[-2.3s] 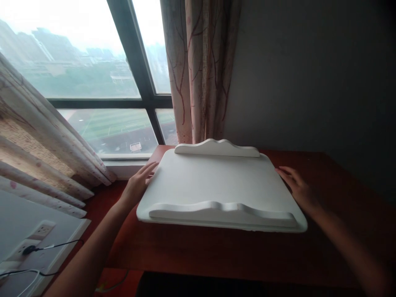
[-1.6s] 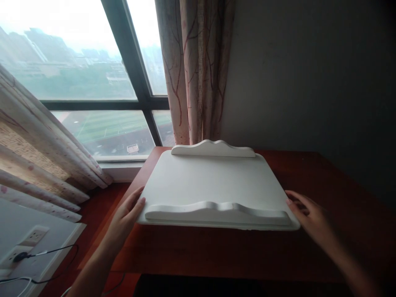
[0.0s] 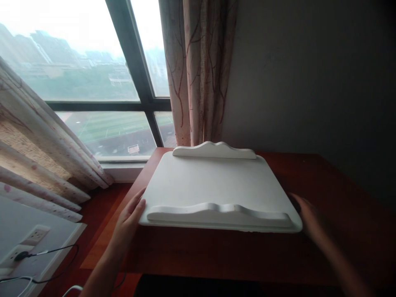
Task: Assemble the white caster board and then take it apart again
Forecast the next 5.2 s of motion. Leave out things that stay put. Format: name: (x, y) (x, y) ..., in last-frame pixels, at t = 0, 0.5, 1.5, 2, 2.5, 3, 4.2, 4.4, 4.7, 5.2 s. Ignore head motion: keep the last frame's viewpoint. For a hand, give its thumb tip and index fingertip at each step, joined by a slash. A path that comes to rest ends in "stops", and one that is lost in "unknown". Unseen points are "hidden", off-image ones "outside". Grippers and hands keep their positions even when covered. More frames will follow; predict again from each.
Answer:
white caster board: (216, 186) (216, 186) (216, 186) (216, 186) (216, 186) (220, 183) (275, 171) (289, 172) stops
yellow and black screwdriver: hidden hidden (233, 178) (232, 180) (234, 182) (234, 179) (288, 167) (301, 168) stops
left hand: (146, 198)/(147, 188) (146, 198)/(147, 189) (147, 198)/(148, 188) (147, 199)/(148, 188) (147, 198)/(148, 188) (152, 193)/(153, 183) (221, 176)/(219, 167) (235, 177)/(231, 167) (239, 178)/(234, 168) (225, 182)/(226, 178)

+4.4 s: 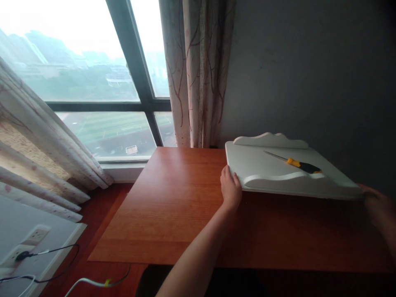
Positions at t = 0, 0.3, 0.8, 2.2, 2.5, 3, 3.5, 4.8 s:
left hand: (234, 174)/(230, 165) (238, 175)/(233, 165) (225, 178)/(226, 175) (210, 189)/(212, 189) stops

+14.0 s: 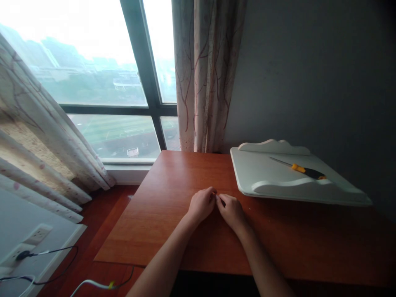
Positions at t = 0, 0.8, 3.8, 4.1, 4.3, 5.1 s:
white caster board: (290, 174) (290, 174) (274, 174) (257, 178) (247, 182) (216, 198)
yellow and black screwdriver: (301, 169) (301, 169) (289, 169) (271, 176) (263, 178) (234, 192)
left hand: (213, 197)/(217, 194) (213, 197)/(217, 194) (224, 173)/(220, 165) (205, 176)/(201, 169) (193, 182)/(190, 174) (153, 199)/(152, 188)
right hand: (217, 197)/(219, 206) (218, 197)/(218, 207) (341, 184)/(336, 185) unknown

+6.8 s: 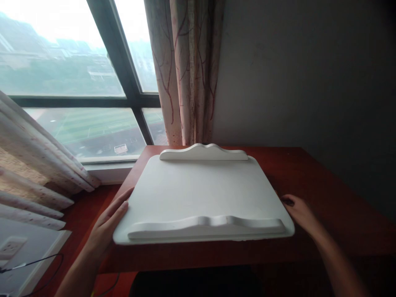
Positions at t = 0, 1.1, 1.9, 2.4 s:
white caster board: (204, 194) (204, 194) (206, 179) (211, 183)
yellow and black screwdriver: (288, 203) (291, 218) (291, 218) hidden
left hand: (131, 203)/(131, 189) (132, 197)/(133, 186) (135, 180)/(139, 176) (124, 175)/(130, 164)
right hand: (278, 199)/(278, 201) (279, 191)/(277, 193) (271, 176)/(269, 174) (284, 167)/(275, 158)

